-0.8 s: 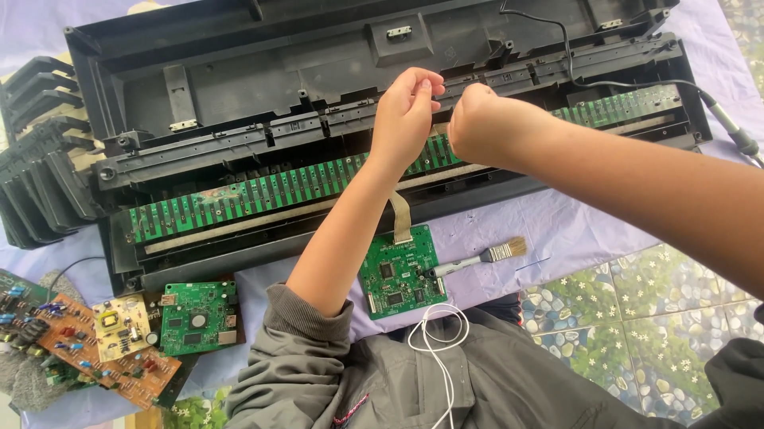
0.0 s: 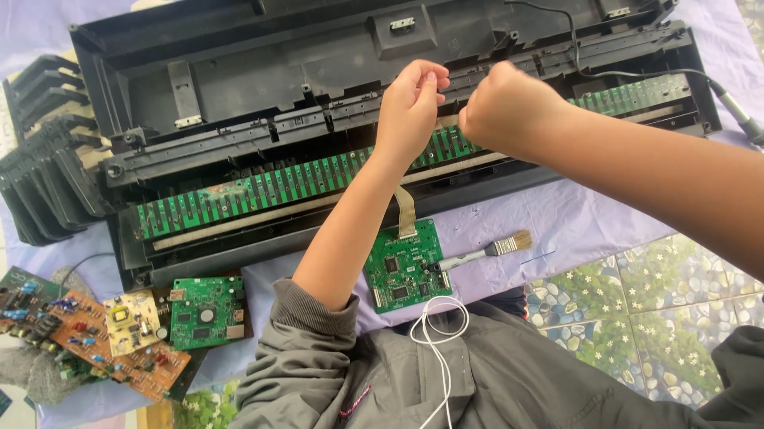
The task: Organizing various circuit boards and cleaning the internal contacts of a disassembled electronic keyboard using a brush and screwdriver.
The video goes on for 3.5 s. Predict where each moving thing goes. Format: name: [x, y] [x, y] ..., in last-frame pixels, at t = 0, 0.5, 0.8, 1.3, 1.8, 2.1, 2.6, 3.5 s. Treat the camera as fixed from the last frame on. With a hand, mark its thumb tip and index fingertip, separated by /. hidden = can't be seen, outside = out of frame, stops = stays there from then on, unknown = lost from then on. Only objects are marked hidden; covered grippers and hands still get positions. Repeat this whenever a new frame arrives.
screwdriver with yellowish handle: hidden hidden hidden [480, 85] [489, 89] [494, 91] [503, 95] [493, 94]
right hand: [514, 103]/[501, 123] [508, 113]/[502, 137] [522, 113]/[515, 133] [507, 118]/[517, 125] [524, 109]/[502, 116] [508, 121]/[489, 116] [493, 116]/[498, 123] [496, 123]/[504, 118]

